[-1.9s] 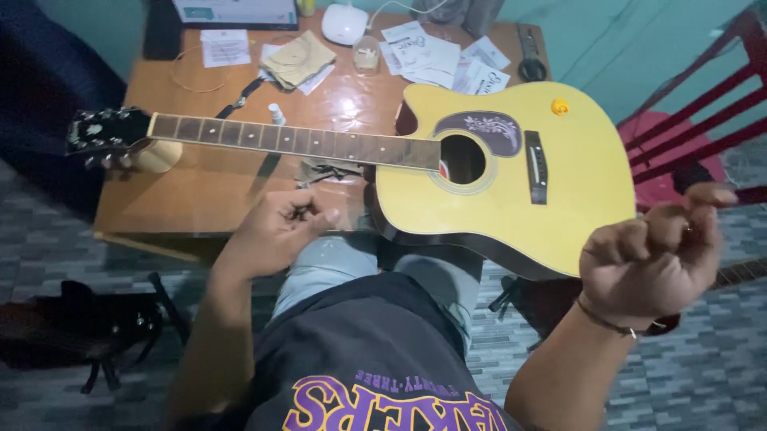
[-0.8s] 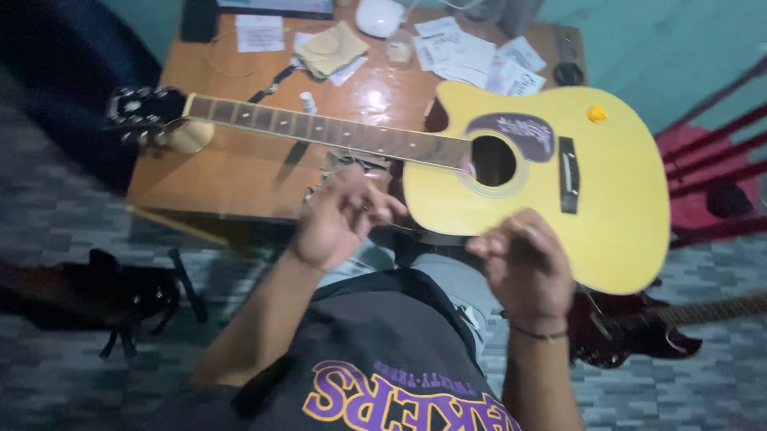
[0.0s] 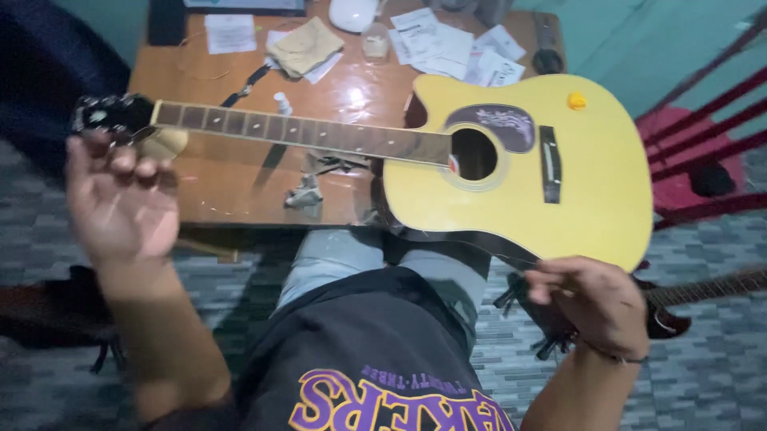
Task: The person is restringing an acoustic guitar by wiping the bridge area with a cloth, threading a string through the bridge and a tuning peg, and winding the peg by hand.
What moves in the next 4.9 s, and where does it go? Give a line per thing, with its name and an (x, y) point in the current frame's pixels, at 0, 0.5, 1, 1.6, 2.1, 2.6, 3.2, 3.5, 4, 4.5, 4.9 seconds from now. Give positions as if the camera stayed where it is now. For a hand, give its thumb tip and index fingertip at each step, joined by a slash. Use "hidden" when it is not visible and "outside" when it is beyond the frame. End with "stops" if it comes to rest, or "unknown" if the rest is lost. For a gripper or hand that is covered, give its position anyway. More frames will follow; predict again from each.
thin guitar string: (360, 218) (375, 219) (366, 166) (463, 200) (391, 222) (376, 187) (352, 159) (370, 169) (396, 190) (492, 187) (537, 141)
left hand: (71, 147)/(101, 139) (65, 131)/(78, 97) (90, 65)/(114, 54) (468, 212)/(470, 206) (402, 158)/(398, 190) (183, 73)/(183, 92) (83, 92)/(95, 96) (178, 139)/(185, 151) (307, 173)/(283, 199) (492, 204)/(486, 185) (523, 140)/(520, 140)
right hand: (587, 286)/(550, 270) (662, 296)/(662, 291) (578, 214)/(575, 208) (474, 199)/(489, 177) (389, 245)/(390, 194) (523, 242)/(513, 242) (595, 209)/(595, 209) (568, 207)/(570, 200) (493, 209)/(497, 200) (504, 187)/(507, 180) (557, 146)/(562, 137)

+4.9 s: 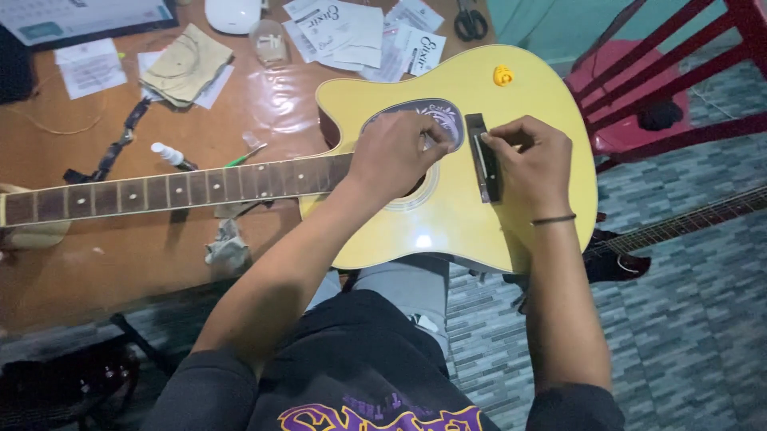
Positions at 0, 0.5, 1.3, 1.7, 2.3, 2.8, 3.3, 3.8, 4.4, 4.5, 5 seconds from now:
thin guitar string: (463, 141) (460, 133) (457, 134) (459, 129) (458, 132) (460, 134) (435, 131) (380, 139) (322, 142) stops
left hand: (446, 147)/(444, 145) (437, 134)/(435, 134) (441, 131)/(436, 132) (445, 129)/(441, 131) (441, 131)/(439, 132) (441, 138)/(436, 135) (416, 137)/(412, 137) (341, 140)/(338, 139) (312, 142)/(311, 149) (315, 145)/(309, 151) (315, 146)/(302, 153)
right hand: (486, 140)/(489, 131) (487, 137)/(487, 129) (484, 132)/(485, 133) (477, 130)/(480, 129) (490, 145)/(488, 111) (495, 155)/(479, 139) (487, 156)/(475, 139) (472, 138)/(468, 138) (280, 31)/(281, 29) (275, 34)/(274, 32) (271, 43)/(268, 29)

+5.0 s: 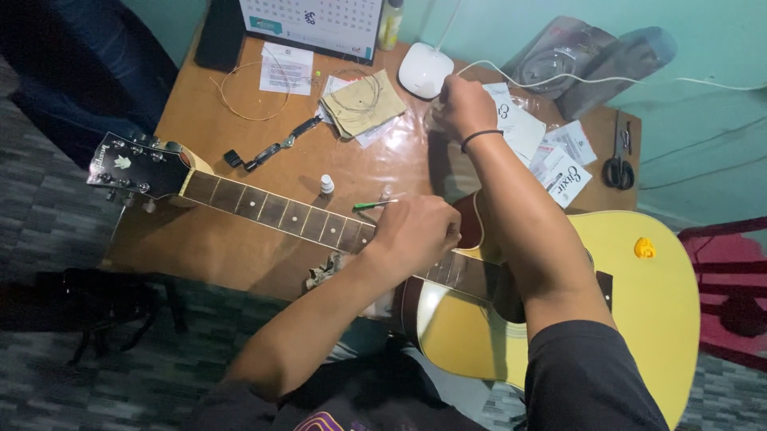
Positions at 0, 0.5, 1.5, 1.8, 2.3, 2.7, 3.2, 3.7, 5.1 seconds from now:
thin guitar string: (463, 238) (476, 232) (488, 248) (491, 244) (489, 244) (491, 245) (505, 246) (496, 238) (590, 275)
white bridge pin: hidden (574, 236) (616, 301) (614, 299) (615, 302) (613, 299) (614, 299) hidden (615, 306)
left hand: (455, 238)/(441, 239) (468, 230)/(464, 226) (479, 234)/(473, 236) (480, 234)/(475, 237) (481, 233)/(476, 237) (486, 233)/(481, 237) (505, 235)/(495, 239) (485, 230)/(481, 230) (572, 282)/(571, 278)
right hand: (440, 115)/(444, 103) (569, 242)/(576, 237) (614, 307)/(622, 302) (612, 305)/(621, 302) (621, 300)/(623, 302) (618, 301)/(620, 300) (617, 302)/(622, 302) (596, 306)/(610, 290) (584, 325)/(597, 320)

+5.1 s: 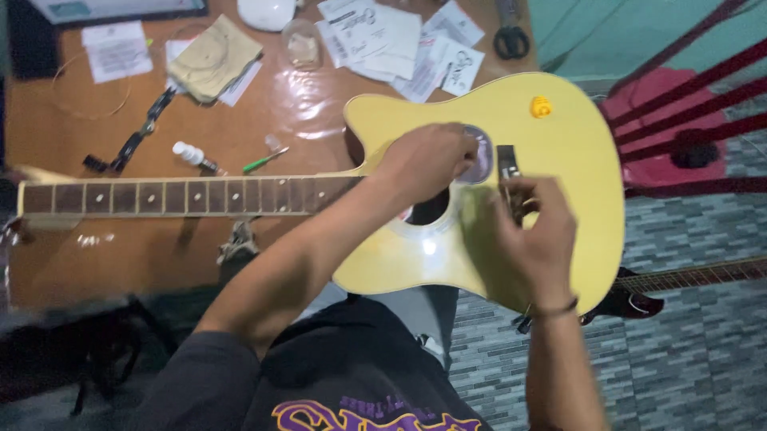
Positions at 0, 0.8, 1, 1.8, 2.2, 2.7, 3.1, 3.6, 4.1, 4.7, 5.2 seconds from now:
thin guitar string: (479, 150) (355, 157) (330, 166) (399, 145) (414, 134) (412, 133) (412, 131) (413, 130) (409, 133) (303, 167) (221, 188)
grey wiping cloth: (238, 245) (251, 241) (253, 240) (571, 172) (521, 160) (527, 173) (529, 177) (528, 177) (542, 173) (348, 308) (261, 221)
left hand: (465, 163)/(465, 160) (341, 156)/(348, 162) (320, 166)/(320, 170) (386, 144)/(373, 148) (404, 134)/(391, 136) (401, 138)/(391, 141) (401, 141)/(389, 142) (400, 141)/(390, 143) (403, 134)/(389, 135) (300, 168)/(287, 166) (206, 191)/(203, 190)
right hand: (479, 200)/(490, 190) (268, 236)/(260, 217) (263, 242)/(249, 229) (557, 178)/(558, 169) (520, 173)/(521, 169) (515, 172)/(522, 168) (516, 177)/(525, 175) (519, 177)/(528, 173) (552, 162)/(548, 165) (344, 305)/(322, 313) (287, 307)/(281, 286)

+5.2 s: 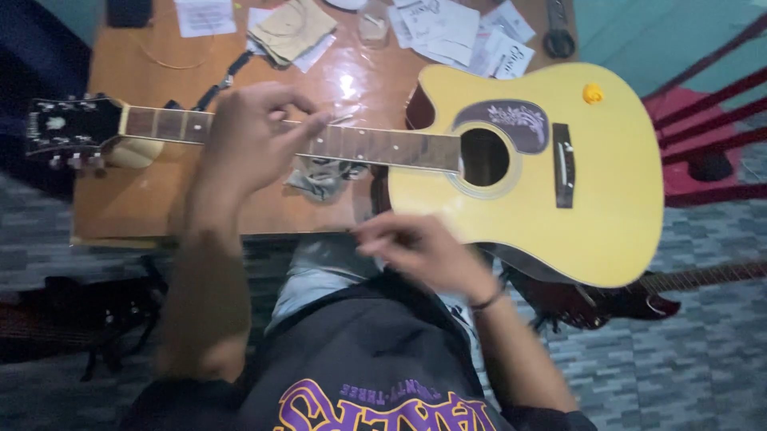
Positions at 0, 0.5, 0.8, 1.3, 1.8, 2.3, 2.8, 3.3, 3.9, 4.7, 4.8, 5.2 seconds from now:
thin guitar string: (336, 117) (372, 132) (313, 135) (178, 114) (80, 101) (55, 103) (51, 112) (53, 109) (59, 113) (66, 126) (67, 129) (64, 123)
left hand: (324, 117)/(318, 118) (274, 121)/(264, 130) (206, 119)/(200, 119) (84, 99)/(83, 103) (28, 97)/(24, 101) (56, 119)/(49, 116) (67, 115)/(47, 119) (61, 118)/(44, 105) (66, 119)/(57, 110) (70, 124)/(87, 113) (71, 124)/(75, 108) (69, 125)/(63, 101)
right hand: (374, 239)/(366, 223) (543, 154)/(547, 149) (439, 162)/(438, 157) (186, 111)/(201, 121) (84, 97)/(94, 105) (51, 92)/(69, 104) (42, 106)/(60, 113) (45, 103)/(66, 109) (54, 111)/(72, 114) (53, 124)/(64, 127) (51, 127)/(60, 128) (55, 120)/(70, 121)

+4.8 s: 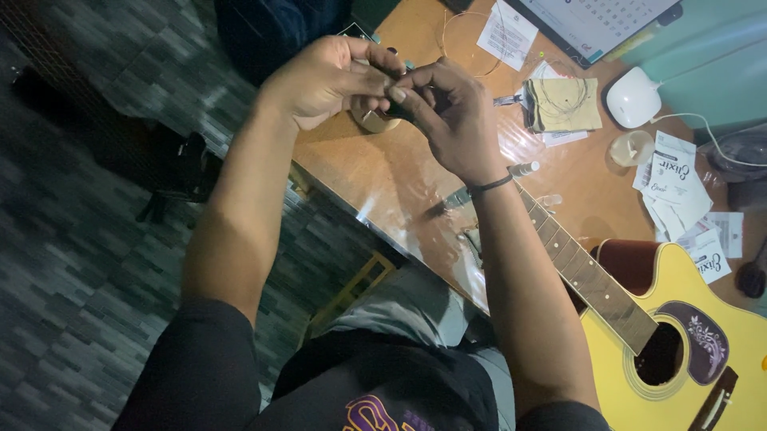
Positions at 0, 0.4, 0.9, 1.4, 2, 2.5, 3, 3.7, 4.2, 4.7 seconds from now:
thin guitar string: (392, 90) (393, 82) (389, 86) (385, 92) (407, 69) (424, 77) (428, 72) (425, 86) (435, 83) (429, 78)
left hand: (394, 85)/(401, 69) (390, 82)/(402, 61) (389, 97)/(387, 90) (384, 88)/(379, 94) (389, 68)/(393, 66) (402, 76)/(409, 82) (414, 89)/(414, 100) (420, 120)/(420, 114) (442, 105)/(433, 94) (422, 69)/(421, 67)
right hand: (395, 89)/(398, 92) (398, 81)/(404, 88) (392, 86)/(398, 90) (388, 91)/(394, 97) (418, 73)/(421, 79) (431, 73)/(432, 79) (436, 69)/(437, 73) (415, 83)/(422, 83) (417, 84)/(420, 86) (431, 78)/(435, 88)

